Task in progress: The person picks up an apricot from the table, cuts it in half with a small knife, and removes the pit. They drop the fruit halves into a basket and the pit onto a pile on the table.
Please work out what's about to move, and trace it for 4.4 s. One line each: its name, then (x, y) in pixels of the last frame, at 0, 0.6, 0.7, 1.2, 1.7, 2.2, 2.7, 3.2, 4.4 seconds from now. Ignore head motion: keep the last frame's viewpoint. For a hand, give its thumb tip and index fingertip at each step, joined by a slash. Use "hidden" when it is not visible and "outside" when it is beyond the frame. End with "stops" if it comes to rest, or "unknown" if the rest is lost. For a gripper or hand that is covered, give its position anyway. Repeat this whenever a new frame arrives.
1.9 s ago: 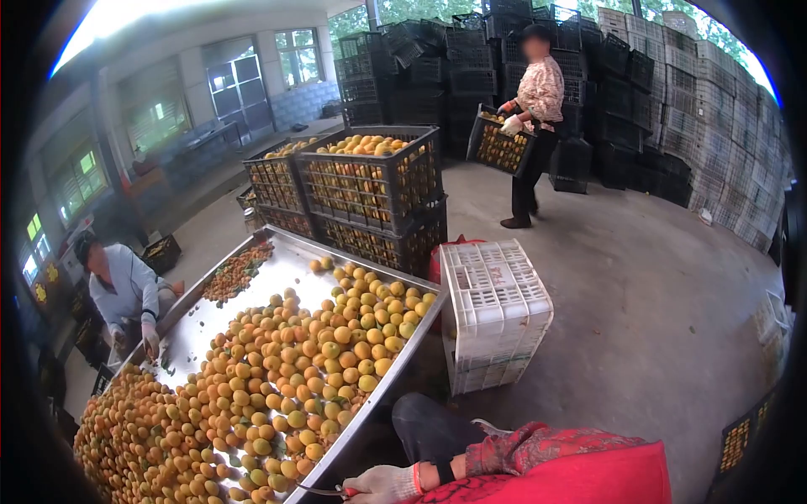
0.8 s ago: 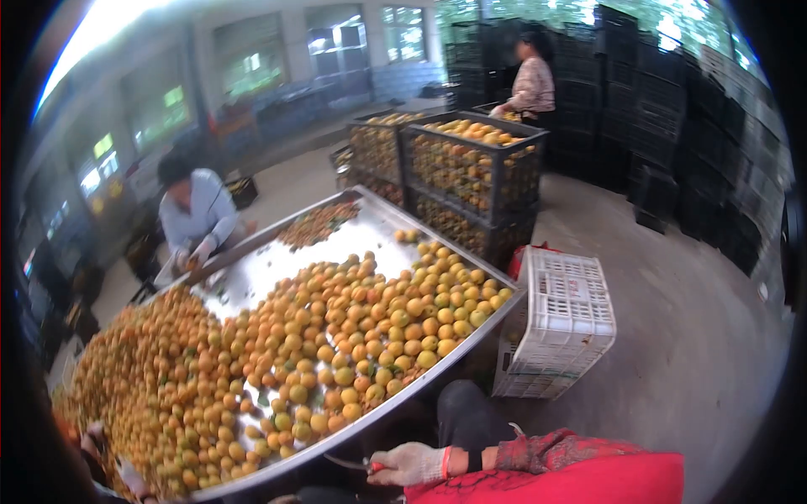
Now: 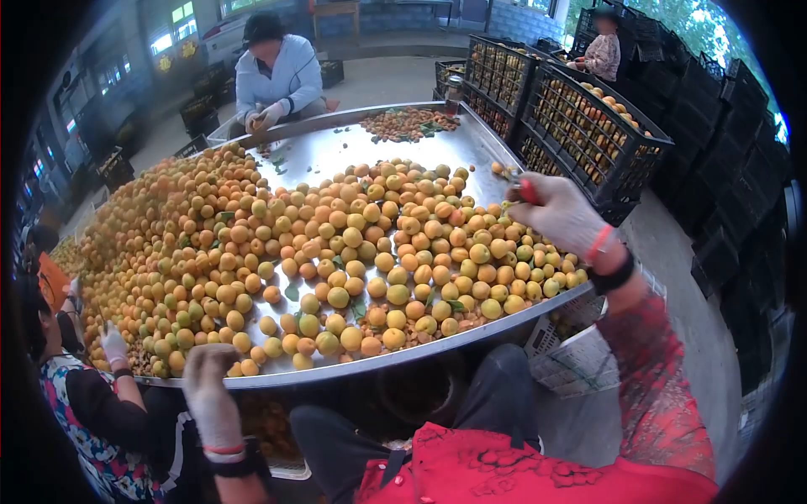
small red-handled knife: (520, 186) (442, 199) (438, 201) (417, 213) (383, 273) (377, 365) (379, 418) (381, 428) (371, 411)
orange apricot: hidden hidden hidden (413, 225) (392, 300) (366, 386) (352, 419) (361, 424) (359, 417)
left hand: (215, 351)/(227, 355) (288, 345)/(279, 337) (288, 344)/(277, 335) (286, 344)/(277, 336) (287, 350)/(276, 343) (365, 391)/(365, 374) (309, 418)/(356, 399) (314, 419)/(366, 407) (319, 404)/(361, 403)
right hand: (514, 210)/(515, 201) (452, 212)/(449, 199) (447, 213)/(445, 201) (416, 232)/(415, 224) (383, 292)/(386, 288) (371, 376)/(371, 374) (378, 431)/(380, 429) (387, 445)/(390, 439) (381, 417)/(407, 447)

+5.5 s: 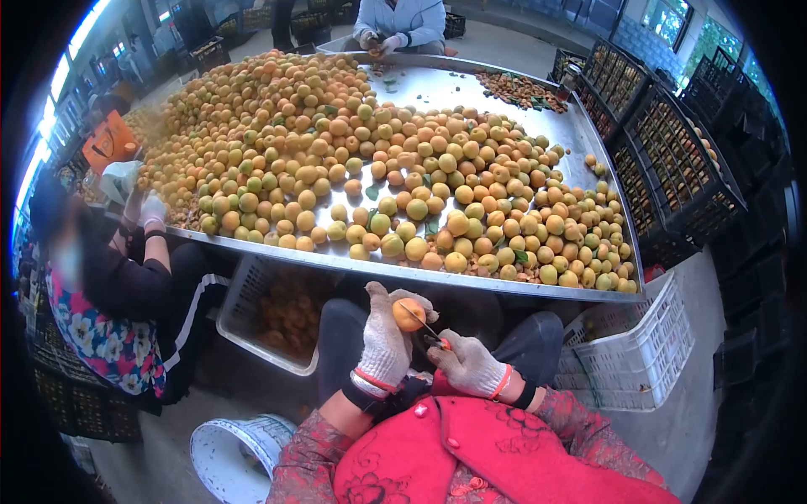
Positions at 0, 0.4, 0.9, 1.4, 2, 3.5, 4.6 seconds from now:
small red-handled knife: (434, 335) (438, 326) (443, 322) (445, 318) (445, 310) (448, 310) (442, 320)
orange apricot: (409, 314) (413, 303) (426, 298) (431, 295) (431, 290) (433, 296) (419, 307)
left hand: (368, 285)/(420, 303) (383, 285)/(426, 287) (399, 283)/(445, 288) (407, 280)/(442, 279) (430, 287)/(435, 267) (423, 284)/(443, 286) (426, 305)/(429, 295)
right hand: (432, 353)/(441, 353) (428, 342)/(440, 342) (432, 334)/(438, 331) (432, 332)/(439, 332) (437, 328)/(443, 332) (441, 326)/(447, 326) (439, 338)/(440, 347)

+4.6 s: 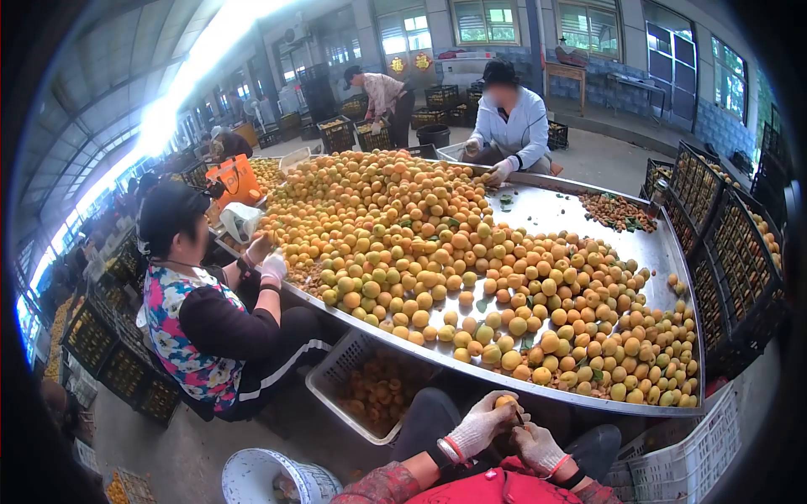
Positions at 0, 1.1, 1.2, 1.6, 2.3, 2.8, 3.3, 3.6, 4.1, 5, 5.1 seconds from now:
small red-handled knife: (521, 418) (517, 408) (518, 408) (520, 407) (518, 411) (529, 417) (541, 411) (548, 407) (556, 388) (547, 384) (543, 385)
orange apricot: (506, 406) (503, 396) (504, 397) (511, 403) (510, 403) (519, 408) (516, 407) (502, 400) (536, 388) hidden hidden
left hand: (512, 404)/(516, 397) (509, 394)/(514, 389) (510, 394)/(515, 391) (520, 404)/(523, 395) (519, 397)/(523, 398) (527, 405)/(534, 400) (522, 404)/(528, 398) (500, 389)/(517, 386) (536, 396)/(546, 387) (521, 405)/(531, 395) (522, 403)/(531, 393)
right hand: (515, 432)/(513, 441) (511, 420)/(504, 423) (512, 422)/(504, 428) (516, 421)/(514, 415) (511, 425)/(511, 419) (522, 429)/(513, 439) (512, 439)/(507, 437) (532, 416)/(534, 418) (546, 384)/(547, 385) (534, 382)/(533, 385) (532, 383)/(532, 387)

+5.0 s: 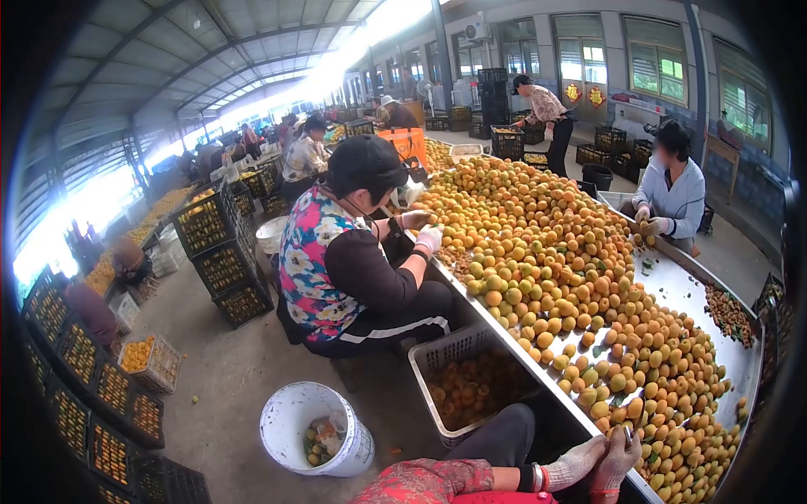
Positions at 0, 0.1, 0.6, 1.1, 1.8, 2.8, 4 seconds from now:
small red-handled knife: (628, 436) (626, 435) (618, 444) (597, 442) (645, 451) (628, 458) (628, 462)
orange apricot: hidden hidden hidden hidden (605, 448) (603, 459) (595, 462)
left hand: (599, 446)/(608, 442) (600, 445)/(608, 441) (607, 449)/(615, 448) (599, 444)/(607, 449) (596, 426)/(610, 441) (601, 450)/(605, 458) (594, 476)/(604, 458)
right hand: (620, 430)/(618, 432) (620, 429)/(617, 433) (612, 437)/(615, 442) (590, 438)/(597, 441) (627, 448)/(623, 442) (607, 463)/(614, 448) (614, 457)/(613, 456)

